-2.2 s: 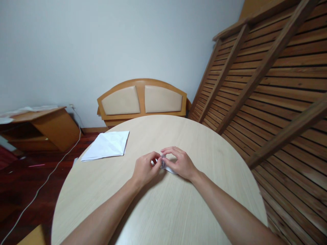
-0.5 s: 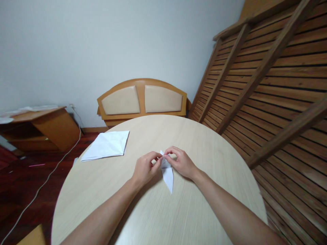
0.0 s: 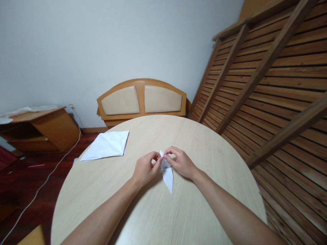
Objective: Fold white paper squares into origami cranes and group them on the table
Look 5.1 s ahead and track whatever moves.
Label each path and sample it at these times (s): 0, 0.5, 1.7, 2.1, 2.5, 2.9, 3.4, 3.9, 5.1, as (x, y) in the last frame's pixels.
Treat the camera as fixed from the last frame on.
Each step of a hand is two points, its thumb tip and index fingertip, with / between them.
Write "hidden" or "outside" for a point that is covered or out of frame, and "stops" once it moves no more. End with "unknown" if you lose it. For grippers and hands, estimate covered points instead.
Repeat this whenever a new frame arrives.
white origami crane: (167, 169) (166, 169) (166, 166) (166, 165) (170, 158) (171, 156) (171, 158) (175, 151) (191, 126)
right hand: (164, 156)/(164, 157) (165, 156)/(164, 157) (167, 152)/(166, 154) (167, 152)/(166, 154) (173, 146)/(171, 147) (174, 147)/(175, 146) (174, 150)/(176, 148) (181, 147)/(179, 148) (190, 132)/(190, 124)

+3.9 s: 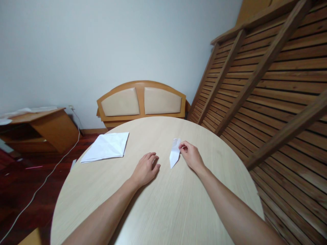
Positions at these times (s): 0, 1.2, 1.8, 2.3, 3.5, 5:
white origami crane: (175, 152) (190, 128) stops
white paper square: (107, 146) (107, 146) (107, 146) (107, 146) (106, 143) (165, 168)
left hand: (159, 164)/(159, 159) (158, 163)/(160, 158) (158, 163)/(160, 158) (147, 155)/(146, 150) (120, 147)/(118, 150) (159, 166)/(157, 154)
right hand: (180, 148)/(179, 149) (189, 134)/(190, 126) (191, 135)/(190, 129) (171, 152)/(167, 148) unknown

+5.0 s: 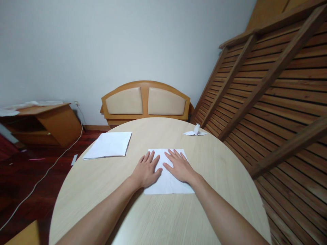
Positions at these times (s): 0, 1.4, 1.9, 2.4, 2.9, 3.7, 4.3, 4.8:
white paper square: (167, 171) (164, 164) (164, 162) (161, 158) (160, 156) (161, 154) (163, 155) (164, 152)
left hand: (161, 169)/(159, 156) (159, 166)/(159, 155) (158, 167)/(159, 155) (157, 169)/(159, 158) (158, 174)/(159, 163) (150, 170)/(155, 169) (151, 152)/(149, 160) (147, 151)/(147, 157)
right hand: (163, 164)/(164, 153) (163, 169)/(165, 154) (166, 165)/(169, 151) (163, 180)/(161, 159) (164, 176)/(161, 162) (170, 169)/(167, 164) (176, 153)/(177, 146) (175, 156)/(178, 142)

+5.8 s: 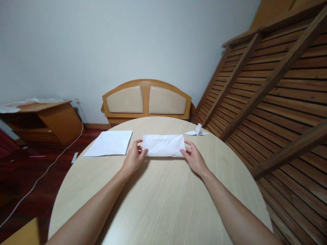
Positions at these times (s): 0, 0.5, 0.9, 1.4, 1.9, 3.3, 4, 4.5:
white paper square: (163, 146) (164, 154) (169, 158) (169, 158) (167, 159) (167, 156) (165, 157) (166, 167)
left hand: (147, 149)/(143, 141) (148, 155)/(145, 144) (158, 166)/(163, 156) (163, 168)/(161, 155) (164, 173)/(165, 159) (160, 155)/(155, 157) (159, 154)/(155, 156) (155, 156)/(159, 156)
right hand: (180, 149)/(182, 142) (182, 156)/(181, 147) (163, 167)/(160, 154) (179, 158)/(178, 150) (170, 164)/(169, 153) (174, 152)/(173, 150) (172, 156)/(171, 151) (175, 155)/(171, 155)

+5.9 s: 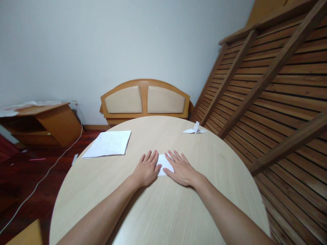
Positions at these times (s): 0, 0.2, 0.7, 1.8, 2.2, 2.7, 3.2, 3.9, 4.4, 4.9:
white paper square: (163, 165) (162, 164) (164, 162) (160, 160) (159, 160) (160, 161) (161, 163) (165, 153) (168, 155) (171, 153)
left hand: (160, 165)/(159, 154) (160, 165)/(158, 153) (160, 165)/(161, 155) (161, 166)/(163, 156) (160, 165)/(161, 154) (164, 171)/(165, 157) (164, 171)/(166, 157) (157, 159)/(162, 158) (154, 165)/(163, 163) (159, 162)/(161, 161)
right hand: (163, 169)/(165, 154) (163, 168)/(165, 154) (163, 170)/(168, 152) (164, 168)/(165, 155) (169, 175)/(168, 174) (170, 169)/(164, 158) (169, 164)/(167, 166) (178, 151)/(173, 149) (176, 164)/(166, 156) (168, 165)/(169, 165)

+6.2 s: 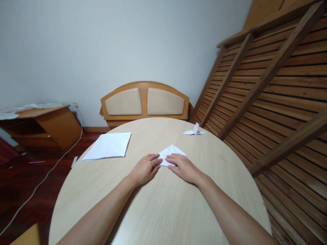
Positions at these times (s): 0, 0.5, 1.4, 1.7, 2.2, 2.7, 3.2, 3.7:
white paper square: (170, 155) (169, 155) (169, 155) (168, 154) (167, 152) (165, 151) (165, 157) (163, 161)
left hand: (159, 166)/(164, 161) (159, 163)/(164, 161) (159, 160)/(160, 161) (155, 157)/(157, 156) (152, 155)/(155, 152) (157, 158)/(159, 150) (156, 157)/(159, 155) (157, 152)/(157, 152)
right hand: (168, 166)/(163, 160) (167, 161)/(163, 161) (174, 154)/(172, 155) (178, 150)/(176, 149) (179, 150)/(178, 150) (177, 152)/(175, 153) (171, 155)/(171, 152) (170, 155)/(176, 140)

